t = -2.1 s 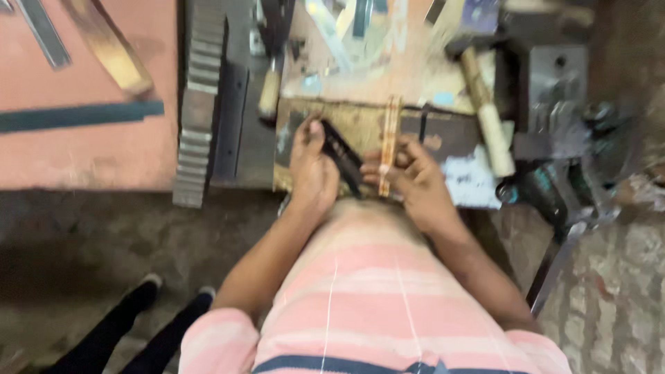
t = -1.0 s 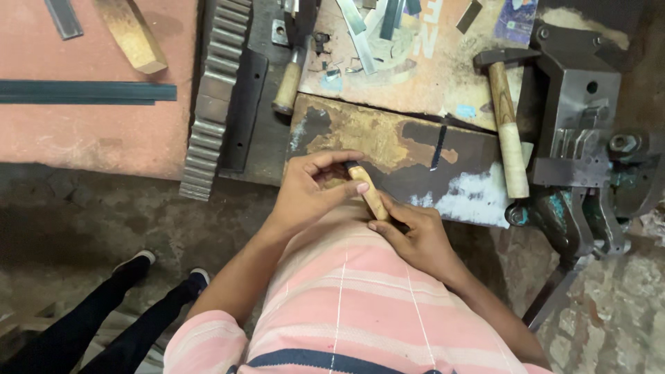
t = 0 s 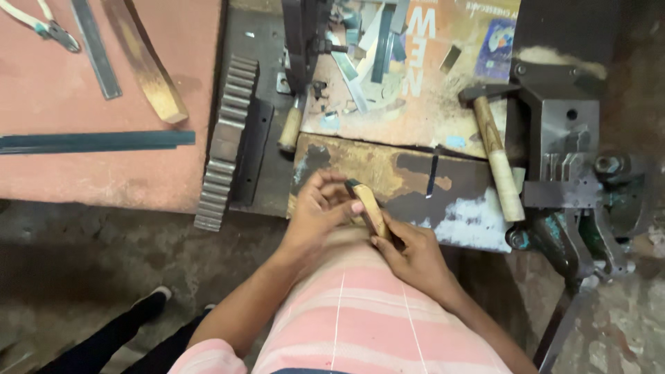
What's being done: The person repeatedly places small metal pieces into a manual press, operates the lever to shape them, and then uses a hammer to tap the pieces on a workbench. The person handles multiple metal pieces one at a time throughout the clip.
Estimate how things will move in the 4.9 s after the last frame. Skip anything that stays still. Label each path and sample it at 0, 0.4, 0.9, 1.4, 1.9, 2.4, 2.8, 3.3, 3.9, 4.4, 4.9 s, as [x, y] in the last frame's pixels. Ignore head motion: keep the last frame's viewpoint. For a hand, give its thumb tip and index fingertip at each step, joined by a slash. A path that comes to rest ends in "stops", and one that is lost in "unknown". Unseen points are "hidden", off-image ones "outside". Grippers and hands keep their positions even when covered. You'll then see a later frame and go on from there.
dark U-shaped metal strip: [356, 195] [336, 167] [346, 86] outside outside outside [354, 11] [355, 9] [346, 6] outside [359, 144]
small light wooden block: [370, 210] [389, 178] [381, 218] [381, 218] [381, 218] [381, 218] [381, 218] [381, 218] [381, 218] [381, 218] [373, 202]
hammer with wooden handle: [495, 149] [495, 149] [489, 133] [464, 151] [433, 100] [379, 106] [388, 139] [377, 131] [391, 121] [466, 161] [456, 140]
left hand: [356, 207]/[346, 184] [353, 174]/[347, 176] [373, 78]/[357, 61] [373, 77]/[385, 54] [348, 8]/outside [323, 20]/outside [314, 28]/outside [315, 21]/outside [322, 19]/outside outside [330, 214]/[342, 238]
right hand: [374, 239]/[379, 209] [397, 193]/[400, 169] [477, 121]/[492, 120] [461, 103]/[459, 109] [398, 58]/[421, 42] [378, 63]/[397, 34] [390, 76]/[407, 69] [392, 82]/[395, 68] [384, 105]/[380, 92] [428, 149]/[430, 140] [362, 191]/[375, 171]

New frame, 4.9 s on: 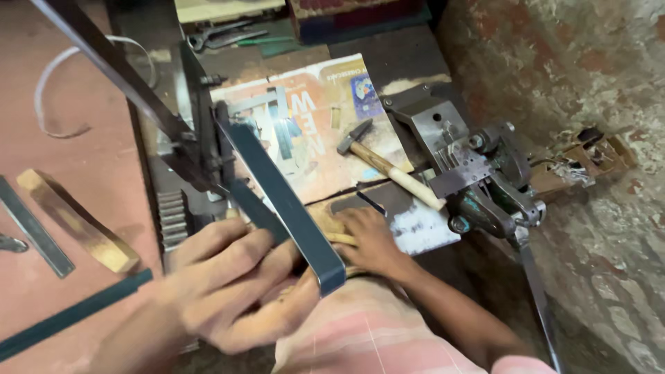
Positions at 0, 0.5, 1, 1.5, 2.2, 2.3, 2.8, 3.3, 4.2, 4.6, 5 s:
dark U-shaped metal strip: [279, 203] [312, 219] [334, 229] [337, 225] [342, 227] [341, 228] [322, 262] [332, 234] [431, 112] [435, 123] [432, 121]
small light wooden block: [343, 239] [359, 196] [335, 211] [331, 232] [338, 244] [341, 243] [397, 237] [348, 219] stops
long steel press lever: [538, 301] [538, 301] [538, 301] [538, 301] [538, 301] [538, 301] [538, 301] [538, 301] [523, 310] [510, 310] [508, 305]
left hand: [284, 261]/[301, 273] [292, 208]/[282, 195] [314, 209]/[315, 199] [314, 221]/[317, 209] [327, 240]/[319, 216] [332, 238]/[320, 220] [306, 258]/[292, 258] [309, 203]/[311, 196] [423, 124]/[435, 116] [423, 134]/[433, 123] [418, 135]/[430, 122]
right hand: [346, 236]/[347, 215] [365, 220]/[361, 207] [349, 237]/[342, 224] [355, 270]/[346, 249] [353, 267]/[352, 244] [352, 266]/[350, 240] [394, 259]/[389, 249] [351, 244]/[343, 240] [535, 362]/[558, 367] [524, 356]/[549, 368] [511, 346]/[534, 362]

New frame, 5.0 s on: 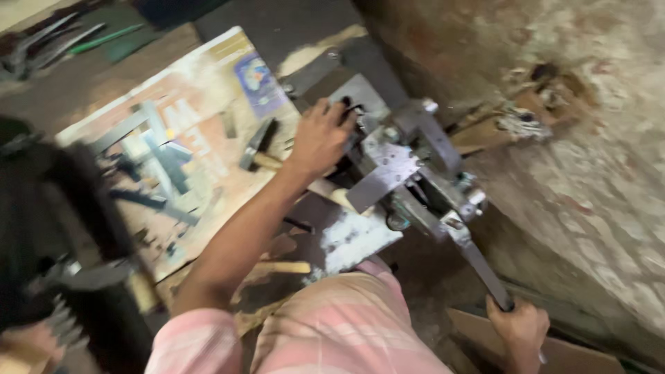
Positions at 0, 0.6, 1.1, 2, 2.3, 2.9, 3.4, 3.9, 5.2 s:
dark U-shaped metal strip: [354, 112] [342, 108] [195, 282] [198, 264] [194, 272] [185, 296] [119, 349] outside outside
small light wooden block: [282, 267] [282, 267] [229, 272] outside outside outside outside outside outside
hammer with wooden handle: [306, 181] [306, 181] [306, 181] [306, 181] [306, 181] [306, 181] [306, 181] [292, 129] [82, 347]
long steel press lever: [485, 272] [481, 271] [441, 287] stops
left hand: [343, 134]/[352, 114] [338, 129]/[347, 108] [166, 282]/[158, 276] [221, 292]/[179, 265] [216, 296]/[175, 271] [212, 306]/[177, 285] [174, 371]/outside outside outside
right hand: [494, 305]/[518, 315] [482, 293]/[499, 290] [267, 257]/[255, 236] [228, 269]/[199, 272] [229, 275]/[200, 279] [228, 286]/[202, 289] [259, 254]/[246, 234] [284, 128]/[301, 126] [71, 285]/[66, 286]

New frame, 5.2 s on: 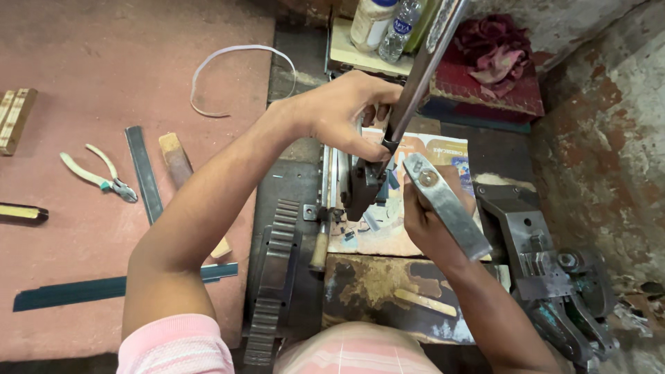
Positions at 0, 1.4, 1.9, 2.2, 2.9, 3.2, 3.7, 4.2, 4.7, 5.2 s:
dark U-shaped metal strip: [391, 143] [393, 163] [406, 95] [390, 175] [374, 257] [399, 241] [416, 250] [432, 260] [388, 264] [396, 266]
small light wooden block: [425, 302] [425, 302] [425, 302] [425, 302] [444, 275] [444, 255] [429, 253] [427, 263] [422, 267] [421, 266]
hammer with wooden handle: [442, 206] [428, 223] [438, 214] [454, 233] stops
left hand: [380, 156]/[399, 120] [381, 175]/[406, 145] [403, 136]/[402, 85] [417, 179]/[412, 140] [360, 267]/[358, 255] [393, 271]/[380, 242] [411, 278]/[400, 248] [407, 265]/[412, 251] [385, 265]/[380, 263] [398, 238]/[399, 233]
right hand: [409, 175]/[418, 173] [413, 196]/[409, 188] [426, 217]/[430, 214] [413, 253]/[418, 237] [408, 289]/[410, 273] [416, 272]/[420, 257] [417, 273]/[419, 258] [421, 281]/[417, 266] [420, 280]/[429, 263] [397, 295]/[398, 300]

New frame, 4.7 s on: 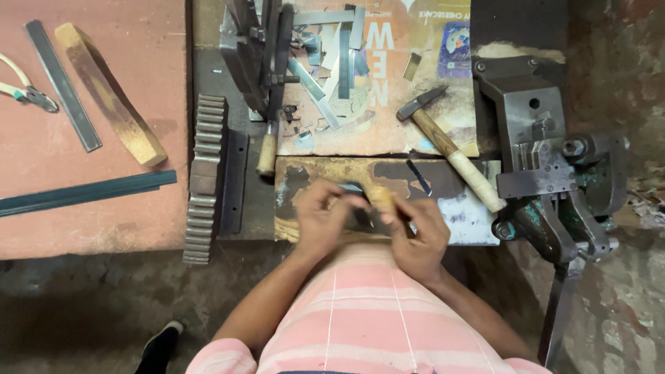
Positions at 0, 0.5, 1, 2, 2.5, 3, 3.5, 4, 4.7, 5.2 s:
dark U-shaped metal strip: [353, 193] [362, 196] [506, 125] [516, 123] [527, 117] [432, 195] [354, 200] [359, 205] [293, 186] [357, 182]
small light wooden block: [382, 199] [396, 194] [396, 194] [396, 194] [396, 194] [396, 194] [396, 194] [396, 194] [353, 175] [354, 198]
long steel press lever: [555, 317] [555, 317] [528, 304] [490, 326] [489, 318] [534, 303] stops
left hand: [350, 195]/[343, 193] [355, 165]/[362, 157] [499, 136]/[513, 115] [503, 132]/[520, 123] [514, 126]/[531, 119] [434, 167]/[418, 133] [356, 219]/[351, 185] [348, 217]/[352, 192] [266, 199]/[268, 187] [354, 214]/[337, 174]
right hand: [387, 212]/[397, 193] [367, 225]/[370, 230] [495, 298]/[528, 301] [494, 355]/[502, 356] [479, 350]/[492, 361] [421, 242]/[457, 214] [360, 213]/[358, 183] [360, 206]/[362, 190] [360, 183]/[365, 162] [371, 201]/[364, 187]

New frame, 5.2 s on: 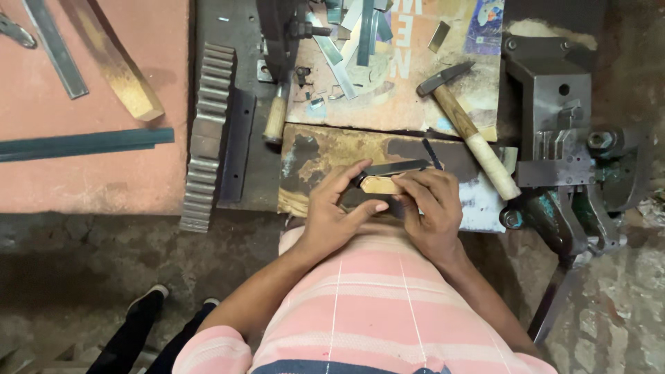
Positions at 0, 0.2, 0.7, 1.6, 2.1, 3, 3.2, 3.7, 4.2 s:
dark U-shaped metal strip: [390, 169] [390, 171] [394, 185] [352, 142] [561, 106] [567, 102] [607, 91] [436, 199] [368, 215]
small light wooden block: [381, 185] [380, 184] [381, 195] [409, 168] [416, 173] stops
long steel press lever: [553, 303] [553, 303] [553, 303] [553, 303] [505, 288] [496, 314] [500, 304] [579, 325] [579, 325]
left hand: [382, 203]/[369, 159] [383, 200]/[370, 154] [370, 189]/[375, 163] [360, 144]/[353, 123] [543, 112]/[571, 96] [547, 107]/[566, 104] [585, 107]/[608, 96] [415, 196]/[409, 177] [377, 231]/[365, 205]
right hand: [400, 190]/[397, 176] [401, 193]/[396, 180] [395, 204]/[388, 186] [418, 185]/[426, 162] [488, 301]/[505, 308] [493, 341]/[506, 357] [482, 328]/[496, 343] [453, 221]/[463, 197] [372, 227]/[380, 208]

